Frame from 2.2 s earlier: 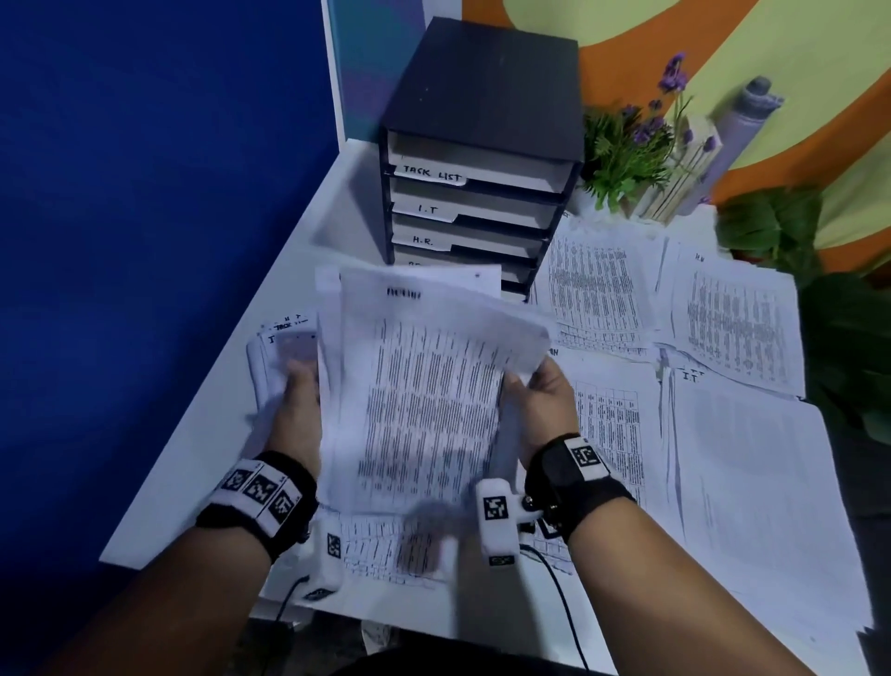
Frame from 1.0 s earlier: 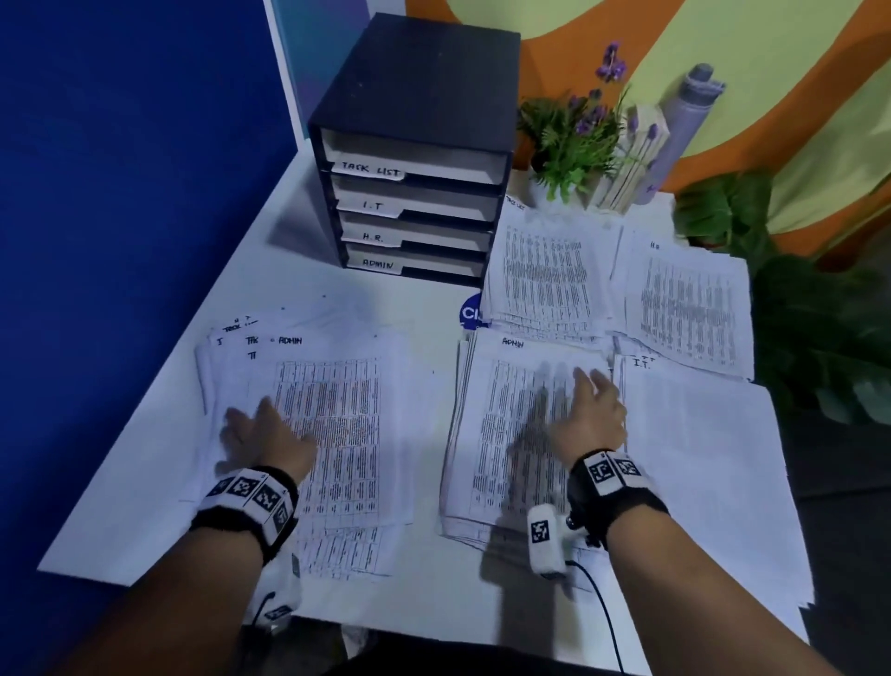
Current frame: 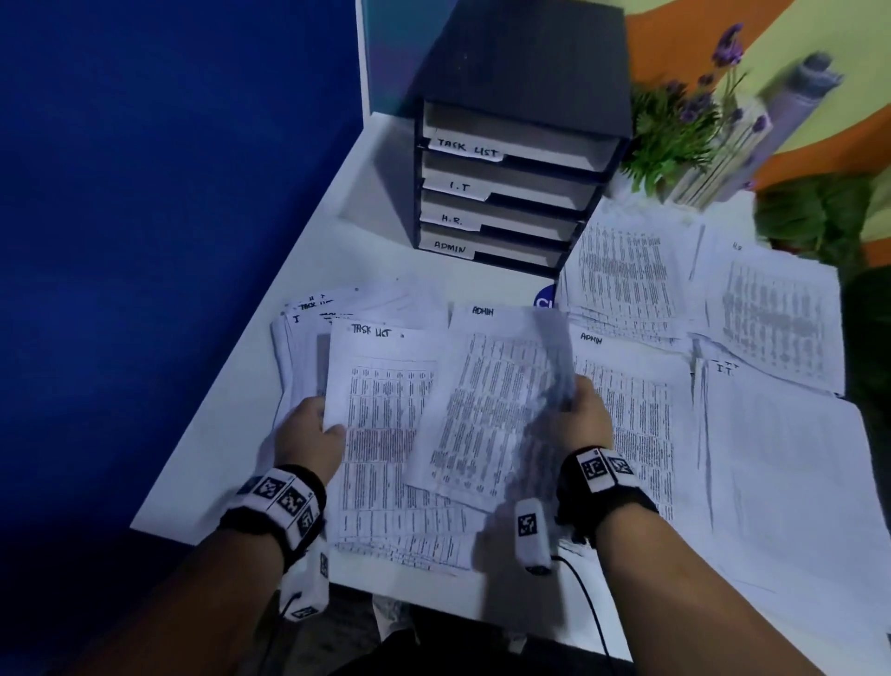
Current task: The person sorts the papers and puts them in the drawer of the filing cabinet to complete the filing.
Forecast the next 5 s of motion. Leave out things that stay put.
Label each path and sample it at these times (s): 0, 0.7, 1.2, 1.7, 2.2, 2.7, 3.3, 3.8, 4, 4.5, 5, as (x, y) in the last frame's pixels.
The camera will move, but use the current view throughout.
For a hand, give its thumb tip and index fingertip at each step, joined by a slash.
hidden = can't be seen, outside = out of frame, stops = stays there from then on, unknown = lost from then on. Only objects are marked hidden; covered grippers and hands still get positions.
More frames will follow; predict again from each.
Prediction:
ADMIN printed sheet: (494, 407) (626, 434) stops
TASK LIST printed sheets: (383, 432) (401, 439) (434, 440) (446, 425) (440, 369) (464, 343) (660, 329) (630, 270) stops
I.T. text sheets: hidden hidden hidden hidden (337, 382) (337, 382) (337, 382) (337, 382) (337, 382) (399, 413) (431, 435)
left hand: (336, 425)/(330, 414) (350, 431)/(333, 438) (360, 432)/(338, 393) (329, 414)/(322, 399) (364, 363)/(364, 349) (408, 361)/(408, 344) (586, 424)/(582, 382) (569, 444)/(575, 401) (534, 410)/(538, 378) (378, 433)/(304, 387) (366, 411)/(365, 409)
right hand: (554, 414)/(553, 396) (508, 406)/(510, 389) (487, 405)/(500, 404) (527, 407)/(522, 403) (516, 360)/(523, 334) (537, 407)/(545, 388) (752, 413)/(735, 404) (710, 357)/(725, 321) (676, 357)/(667, 341) (499, 406)/(500, 400) (496, 404)/(506, 393)

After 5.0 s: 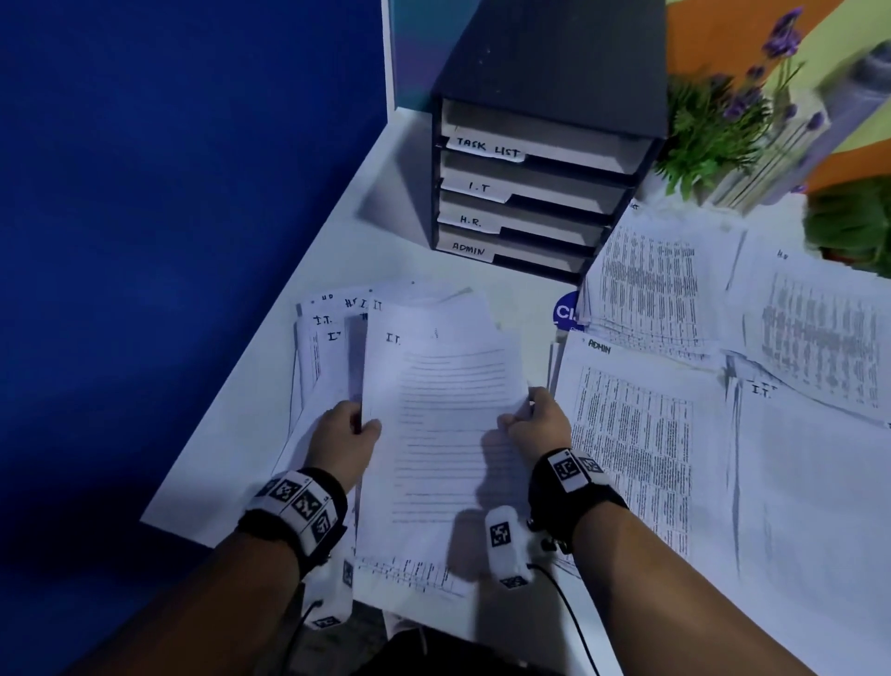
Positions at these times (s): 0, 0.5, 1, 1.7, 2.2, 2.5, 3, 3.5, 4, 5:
I.T. text sheets: (443, 439) (459, 415) (474, 414) (462, 419) (469, 337) (524, 292) (689, 410) (761, 503) (818, 493) (818, 493)
TASK LIST printed sheet: hidden hidden hidden hidden hidden (389, 393) (389, 393) (389, 393) (389, 393) (442, 426)
left hand: (372, 418)/(371, 416) (374, 418)/(372, 406) (351, 405)/(351, 399) (404, 405)/(396, 389) (432, 357)/(421, 330) (510, 318)/(493, 297) (704, 417)/(694, 377) (681, 604)/(720, 499) (656, 571)/(694, 483) (383, 456)/(354, 410)
right hand: (508, 416)/(519, 405) (539, 396)/(543, 412) (539, 397)/(548, 397) (525, 416)/(529, 409) (554, 390)/(572, 363) (656, 390)/(658, 380) (824, 457)/(814, 438) (855, 534)/(884, 485) (778, 536)/(774, 487) (521, 420)/(527, 387)

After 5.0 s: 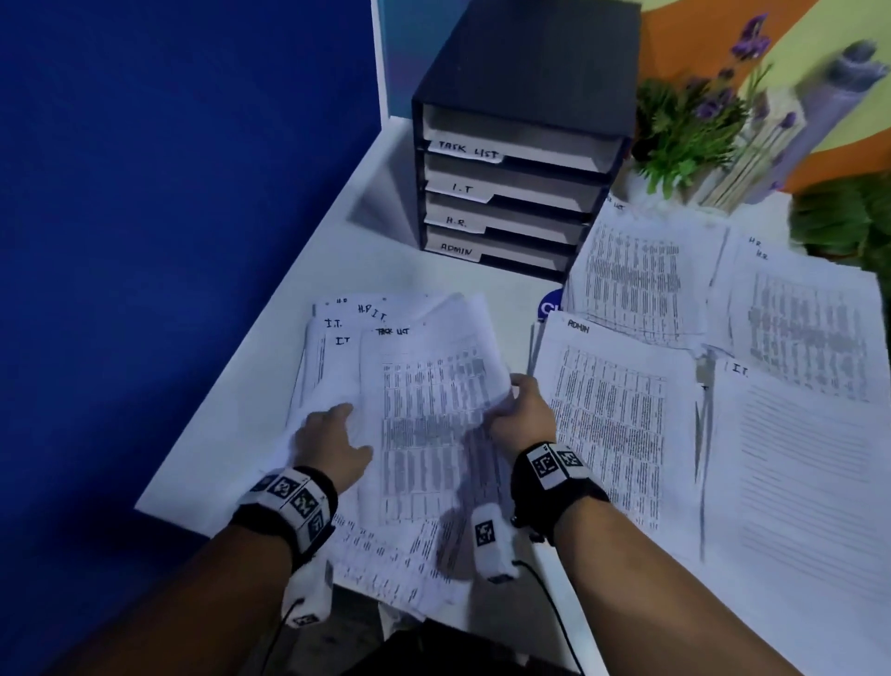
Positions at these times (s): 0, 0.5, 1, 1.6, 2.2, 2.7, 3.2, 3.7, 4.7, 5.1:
TASK LIST printed sheet: (432, 422) (488, 406) (456, 423) (454, 413) (588, 370) (718, 378) (658, 310) (655, 305) hidden hidden
I.T. faintly printed sheets: (341, 383) (371, 414) (375, 400) (373, 390) (461, 314) (607, 256) (614, 247) (591, 227) (717, 290) (763, 329)
left hand: (369, 447)/(342, 403) (347, 431)/(314, 406) (366, 448)/(351, 463) (370, 442)/(368, 402) (407, 336)/(408, 318) (551, 273)/(540, 262) (564, 274)/(566, 262) (544, 257)/(538, 240) (618, 297)/(640, 244) (661, 306)/(657, 302)
right hand: (502, 411)/(509, 380) (567, 421)/(557, 421) (521, 441)/(521, 447) (523, 418)/(514, 421) (660, 412)/(664, 393) (803, 433)/(836, 379) (737, 371)/(733, 370) (657, 366)/(665, 352) (792, 335)/(792, 308) (873, 343)/(858, 323)

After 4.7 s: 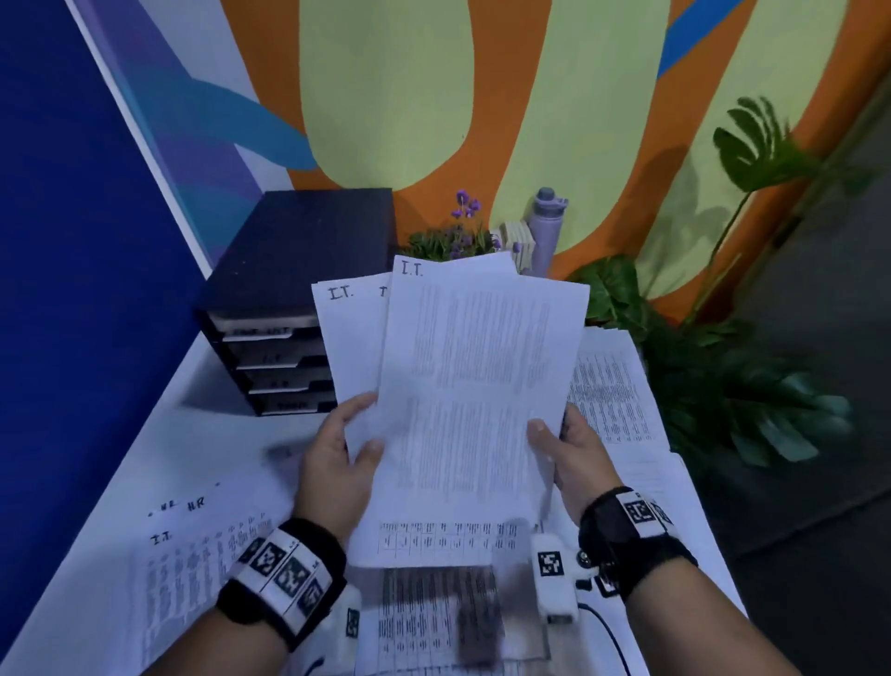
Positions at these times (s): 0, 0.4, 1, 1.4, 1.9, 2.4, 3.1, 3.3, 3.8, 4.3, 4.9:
I.T. faintly printed sheets: (459, 411) (490, 438) (480, 468) (477, 469) (459, 444) (447, 455) (449, 493) (473, 487) (616, 564) (630, 552) (630, 552)
left hand: (381, 443)/(377, 400) (403, 448)/(404, 443) (393, 426)/(393, 431) (407, 425)/(435, 394) (362, 432)/(350, 360) (337, 412)/(304, 370) (369, 476)/(373, 478) (391, 438)/(382, 414) outside/(458, 578) outside/(471, 570) outside/(155, 635)
right hand: (532, 427)/(527, 403) (573, 422)/(560, 408) (550, 456)/(548, 456) (536, 478)/(523, 463) (532, 467)/(517, 448) (515, 435)/(513, 413) (518, 492)/(528, 460) (551, 471)/(563, 433) (676, 550)/(693, 500) (586, 560)/(575, 523) (327, 586)/(329, 597)

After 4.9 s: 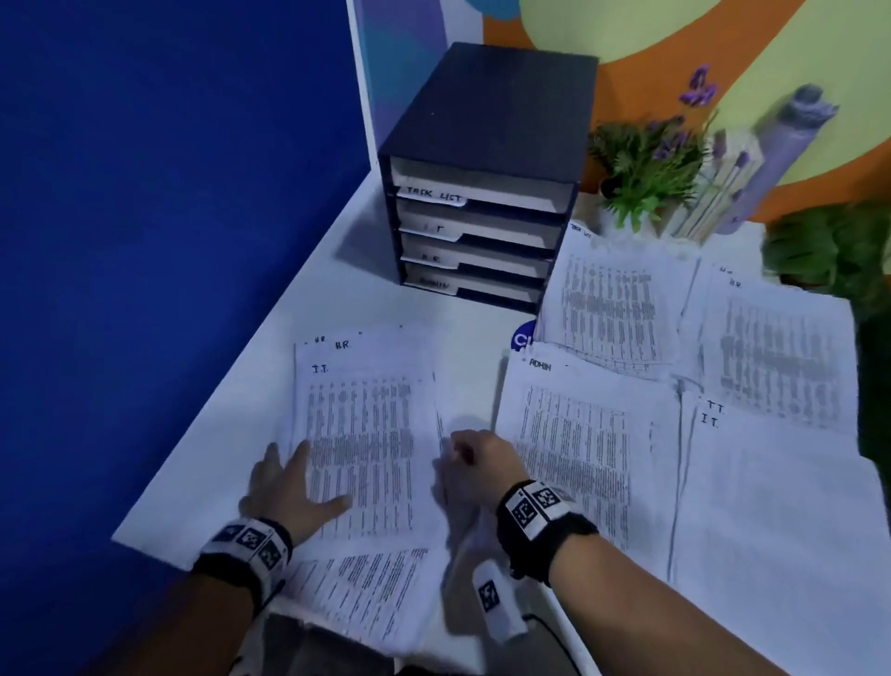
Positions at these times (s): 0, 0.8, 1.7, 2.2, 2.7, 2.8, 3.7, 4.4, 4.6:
I.T. table sheet: (362, 453) (385, 465) (610, 464) (766, 542) (788, 534) stops
H.R. printed sheets: (376, 346) (364, 348) (473, 402) (590, 455) (639, 475) (638, 483) (594, 402) (794, 351) (787, 350)
left hand: (355, 495)/(302, 439) (323, 424)/(315, 426) (408, 406)/(403, 409) (513, 449)/(502, 451) (510, 448)/(508, 469) (525, 459)/(518, 467) (548, 410)/(535, 377) (599, 491)/(592, 418) (599, 480)/(592, 416)
right hand: (453, 452)/(452, 462) (459, 437)/(461, 451) (697, 470)/(709, 438) (849, 525)/(887, 496) (748, 494)/(747, 502) (722, 488)/(718, 480) (666, 395)/(675, 368) (857, 428)/(843, 402) (841, 429)/(835, 391)

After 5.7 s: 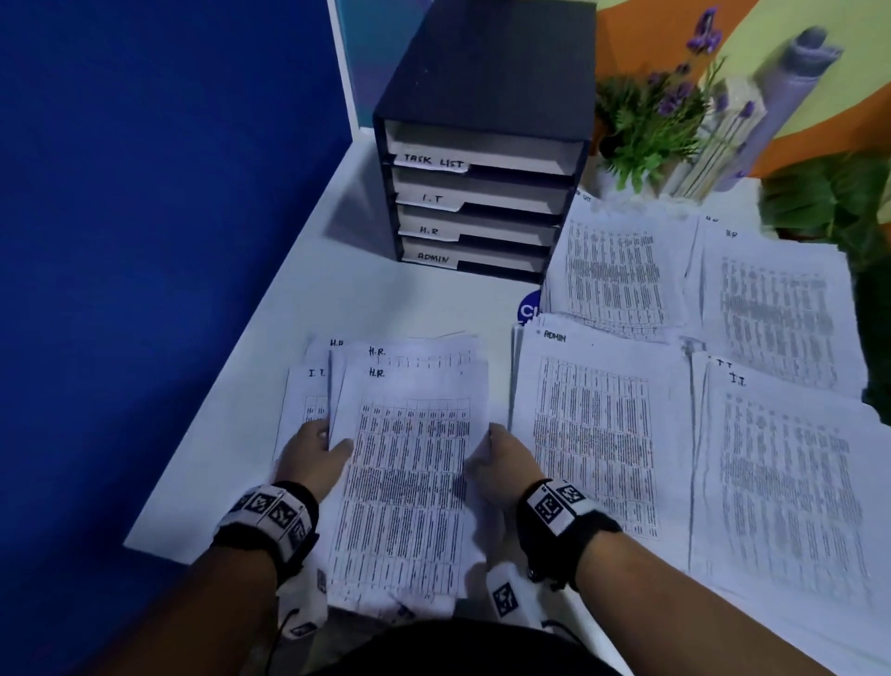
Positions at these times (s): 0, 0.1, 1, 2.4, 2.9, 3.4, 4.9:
H.R. printed sheets: (408, 474) (407, 470) (440, 434) (428, 375) (529, 379) (472, 402) (811, 305)
ADMIN printed sheet: hidden hidden (334, 479) (334, 479) (404, 464) (355, 411) (592, 358)
left hand: (354, 439)/(334, 428) (348, 436)/(345, 430) (312, 408)/(288, 387) (362, 340)/(366, 323) (393, 465)/(350, 396) (343, 399)/(361, 343) (537, 362)/(552, 344)
right hand: (479, 459)/(482, 452) (472, 449)/(481, 433) (515, 419)/(523, 420) (494, 352)/(495, 342) (597, 373)/(601, 382) (543, 381)/(538, 381) (873, 379)/(862, 366)

